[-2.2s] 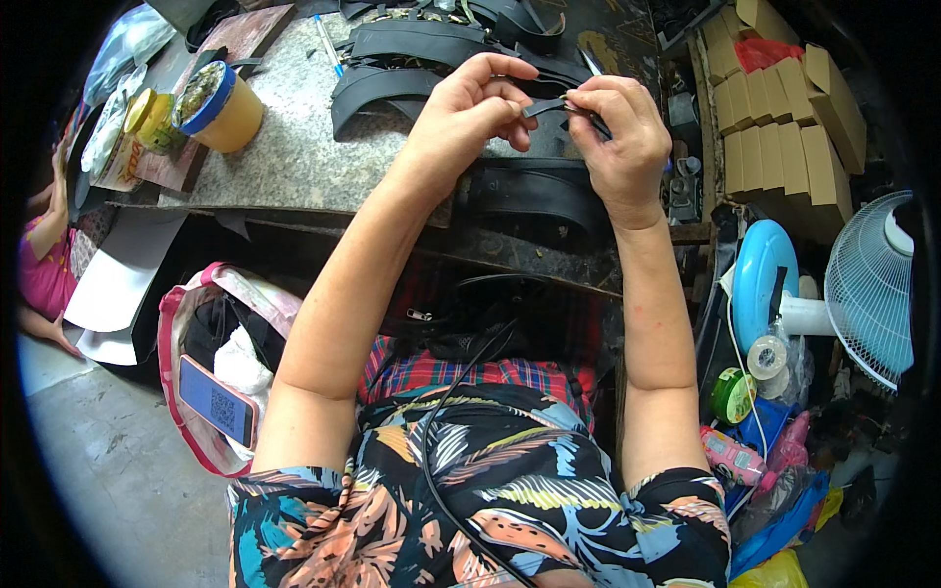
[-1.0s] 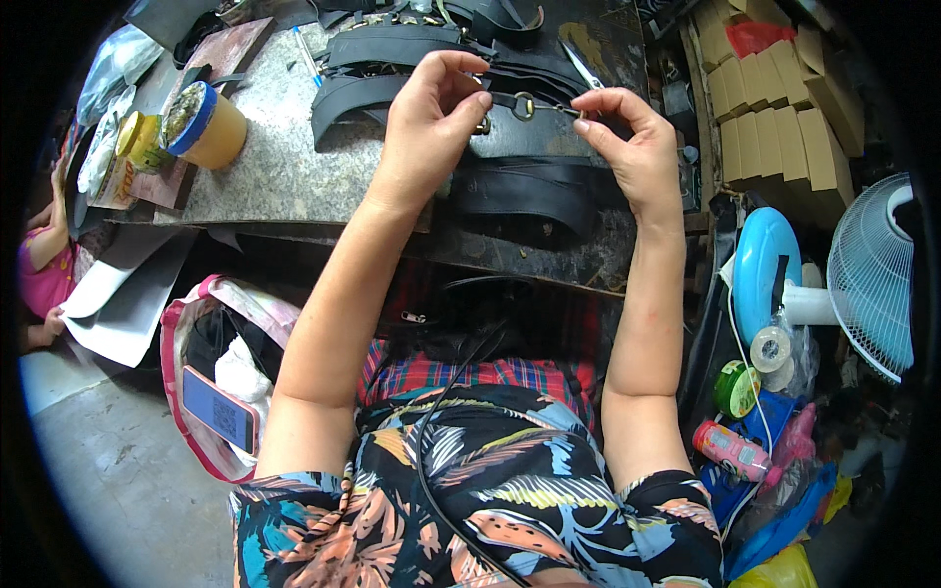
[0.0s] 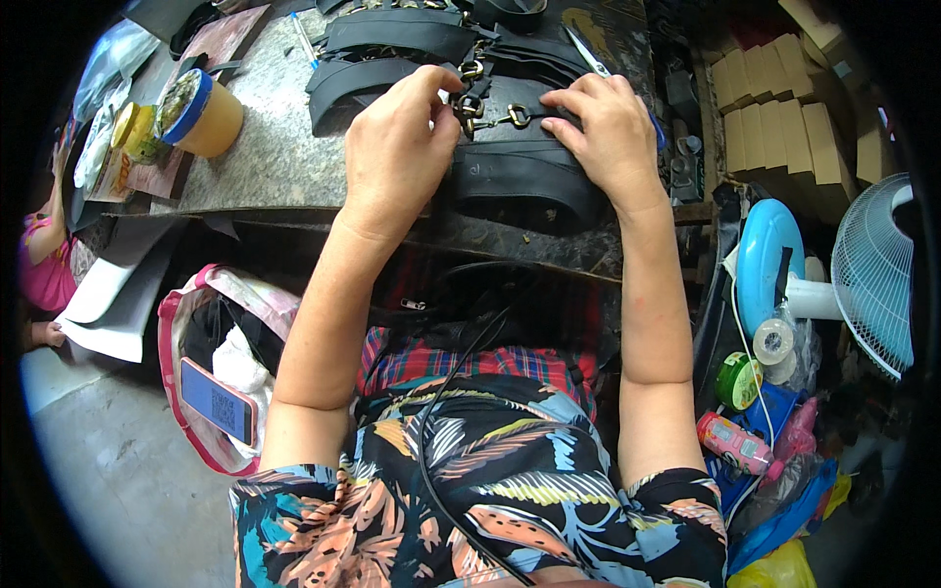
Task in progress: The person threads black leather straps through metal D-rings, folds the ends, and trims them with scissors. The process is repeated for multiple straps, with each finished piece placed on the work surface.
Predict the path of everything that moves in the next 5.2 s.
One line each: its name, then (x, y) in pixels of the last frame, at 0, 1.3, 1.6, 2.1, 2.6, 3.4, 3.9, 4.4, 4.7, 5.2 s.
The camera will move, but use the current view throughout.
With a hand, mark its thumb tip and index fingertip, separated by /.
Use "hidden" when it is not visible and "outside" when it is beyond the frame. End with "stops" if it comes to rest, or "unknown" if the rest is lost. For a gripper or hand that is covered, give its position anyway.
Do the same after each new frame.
metal horsebit buckle with thin black straps: (494, 122) (522, 118) (518, 128) hidden hidden (510, 134) (516, 116) (555, 117) stops
left hand: (445, 108)/(451, 86) (525, 113)/(524, 116) (530, 105)/(522, 115) (527, 115)/(520, 118) (537, 121)/(527, 119) (535, 107)/(535, 107) (522, 114)/(537, 94) (459, 93)/(479, 71) (431, 143)/(450, 121) (495, 169)/(492, 122)
right hand: (550, 120)/(554, 101) (546, 115)/(544, 104) (538, 120)/(540, 111) (544, 120)/(544, 114) (551, 109)/(551, 113) (551, 96)/(546, 103) (570, 100)/(560, 104) (621, 129)/(627, 124) (623, 142)/(628, 138) (628, 143)/(629, 122)

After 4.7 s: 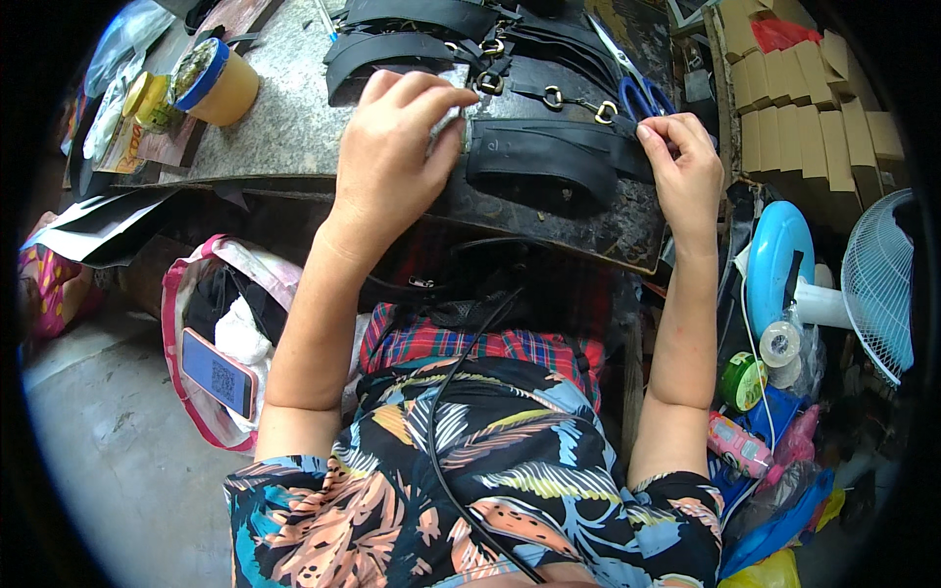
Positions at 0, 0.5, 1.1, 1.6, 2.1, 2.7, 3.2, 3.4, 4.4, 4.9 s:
metal horsebit buckle with thin black straps: (579, 104) (580, 103) (595, 98) (563, 216) stops
bunch of curved black leather straps: (541, 159) (541, 159) (541, 159) (541, 159) (542, 128) (540, 154) (524, 59) (477, 32) (553, 153) (551, 160)
small stack of black leather straps: (566, 132) (566, 132) (566, 132) (566, 132) (566, 132) (566, 132) (548, 144) (550, 103) (563, 108) (563, 108)
left hand: (449, 116)/(470, 96) (512, 146)/(512, 99) (529, 92)/(529, 77) (504, 206)/(501, 182) (500, 138)/(508, 77) (480, 167)/(495, 102) (479, 109)/(454, 55) (438, 93)/(413, 43) (446, 124)/(466, 101) (502, 176)/(502, 141)
right hand: (641, 130)/(647, 126) (646, 130)/(649, 109) (647, 125)/(652, 109) (622, 227)/(626, 206) (623, 152)/(626, 137) (643, 169)/(631, 118) (582, 166)/(569, 117) (592, 129)/(582, 94) (612, 198)/(618, 157) (603, 210)/(602, 153)

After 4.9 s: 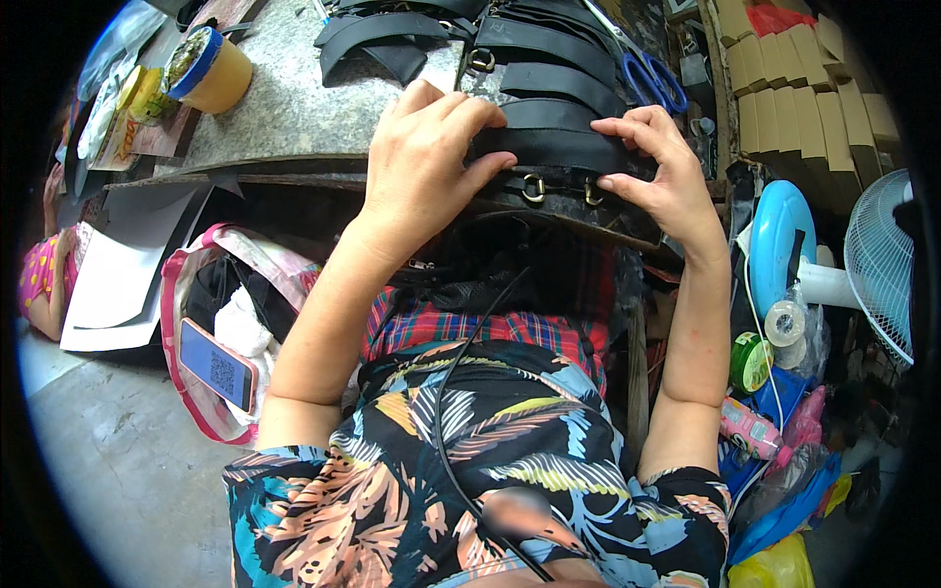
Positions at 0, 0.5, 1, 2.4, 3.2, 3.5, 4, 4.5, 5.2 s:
metal horsebit buckle with thin black straps: (563, 190) (563, 190) (563, 188) (516, 176) (529, 114) (544, 115) hidden hidden (603, 148)
bunch of curved black leather straps: (550, 135) (540, 128) (534, 72) stops
wide black leather strap: hidden hidden hidden hidden (511, 125) (514, 115) (528, 114) (534, 116) (541, 117)
left hand: (501, 152)/(500, 116) (463, 114)/(487, 74) (487, 166)/(504, 141) (497, 184)/(494, 172) (500, 122)/(496, 98) (508, 109)/(511, 80) (518, 117)/(514, 79) (520, 121)/(504, 76) (514, 109)/(505, 88)
right hand: (604, 185)/(601, 128) (630, 153)/(635, 136) (623, 199)/(630, 172) (527, 191)/(535, 174) (529, 120)/(528, 115) (538, 115)/(538, 114) (531, 114)/(540, 105) (531, 119)/(540, 117) (568, 84)/(573, 78)

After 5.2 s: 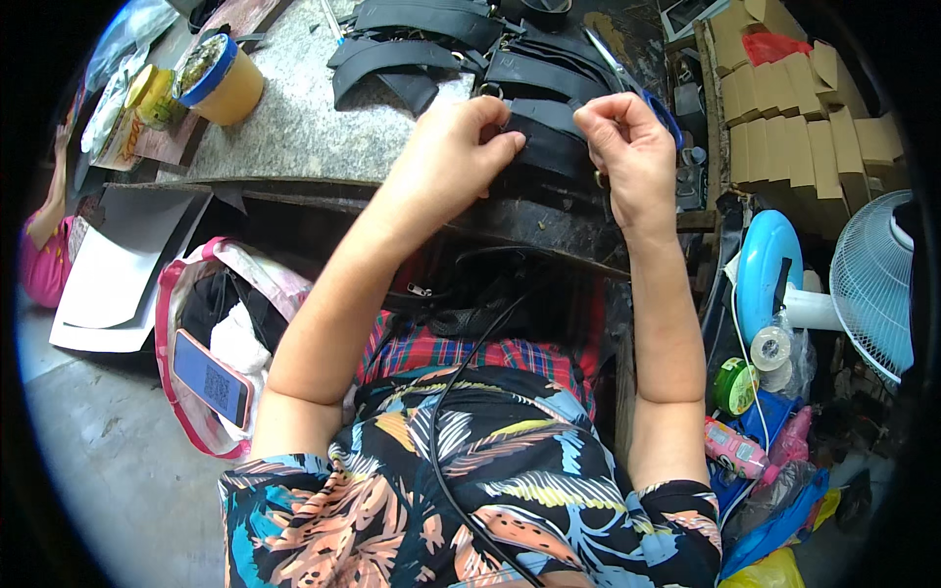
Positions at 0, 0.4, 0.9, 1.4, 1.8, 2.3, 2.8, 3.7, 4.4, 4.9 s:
metal horsebit buckle with thin black straps: (601, 179) (589, 151) (559, 145) (558, 147) (564, 133) hidden hidden hidden hidden (572, 142)
wide black leather strap: (544, 147) (540, 133) (535, 129) (532, 134) (533, 128) (527, 128) (547, 133) (544, 130) (563, 127) (539, 130)
left hand: (519, 138)/(511, 116) (509, 125)/(513, 95) (521, 122)/(522, 119) (515, 126)/(522, 124) (509, 129)/(518, 86) (509, 137)/(515, 108) (527, 138)/(531, 113) (532, 130)/(526, 130) stops
right hand: (572, 116)/(576, 110) (573, 105)/(577, 82) (553, 140)/(556, 137) (544, 135)/(552, 125) (559, 129)/(560, 123) (530, 142)/(540, 136) (539, 140)/(550, 120) (538, 134)/(549, 118) (540, 130)/(553, 123) (547, 134)/(560, 123)

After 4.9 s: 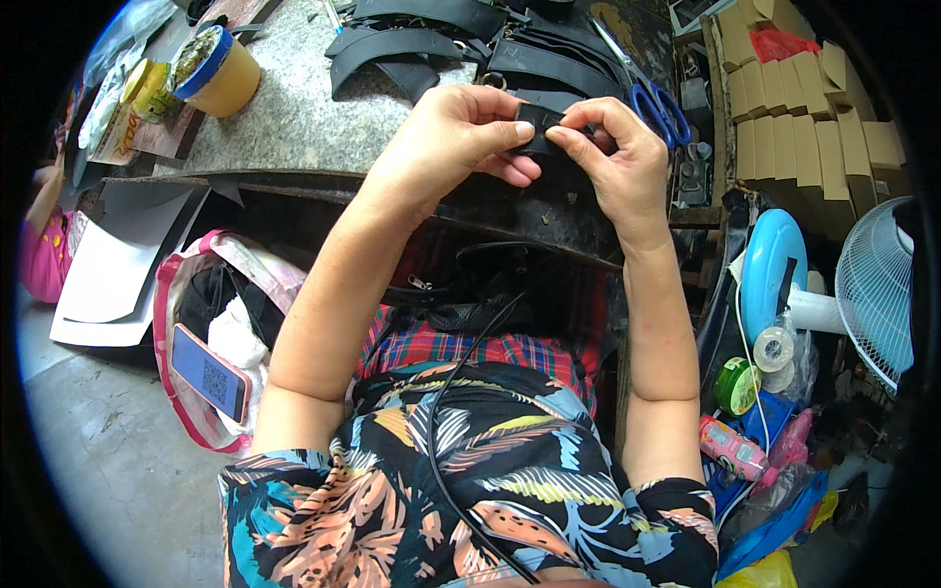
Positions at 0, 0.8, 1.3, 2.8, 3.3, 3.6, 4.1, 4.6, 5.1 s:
metal horsebit buckle with thin black straps: (578, 141) (590, 161) hidden hidden hidden (575, 168) (568, 166) (564, 176) (567, 176)
wide black leather strap: (544, 128) (545, 126) (546, 132) (556, 127) (556, 119) (550, 115) (561, 120) (570, 134) (563, 130)
left hand: (534, 123)/(533, 125) (521, 119)/(526, 98) (538, 127)/(529, 123) (540, 136)/(540, 126) (542, 128)/(538, 115) (541, 132)/(533, 111) (541, 133)/(532, 115) (533, 152)/(539, 139) (539, 131)/(543, 115)
right hand: (552, 132)/(565, 121) (566, 130)/(564, 114) (572, 124)/(573, 115) (554, 136)/(566, 128) (547, 124)/(558, 125) (552, 123)/(553, 135) (553, 130)/(554, 132) (550, 129)/(553, 128) (547, 135)/(552, 131)

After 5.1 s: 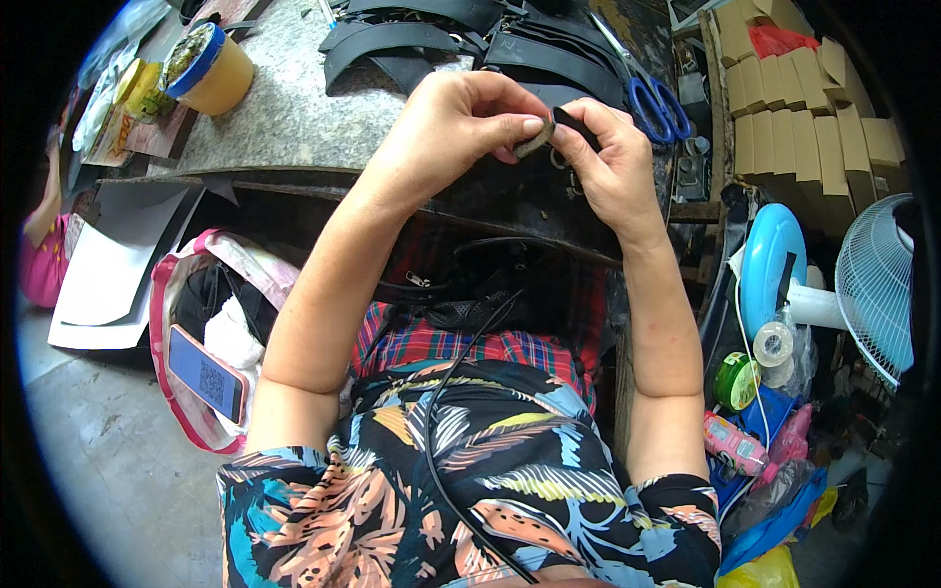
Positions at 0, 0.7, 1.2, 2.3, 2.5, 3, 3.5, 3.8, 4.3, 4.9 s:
metal horsebit buckle with thin black straps: (566, 171) (569, 171) (568, 166) (556, 168) (562, 166) (562, 170) (560, 169) (534, 168) (552, 169) (546, 172)
wide black leather strap: (562, 123) (563, 116) (581, 122) (543, 123) (555, 117) (553, 134) (551, 119) (552, 115) (557, 114) (547, 129)
left hand: (538, 125)/(542, 109) (537, 113)/(529, 112) (544, 144)/(549, 132) (530, 113)/(531, 118) (539, 114)/(544, 111) (534, 117)/(535, 117) (524, 107)/(532, 110) (526, 104)/(529, 105) (533, 117)/(542, 108) (527, 113)/(532, 111)
right hand: (545, 129)/(550, 125) (552, 127)/(552, 116) (550, 122)/(561, 111) (553, 129)/(549, 116) (560, 119)/(555, 101) (559, 136)/(556, 129) (557, 120)/(555, 104) (555, 128)/(546, 114) (559, 113)/(550, 102) (554, 137)/(557, 121)

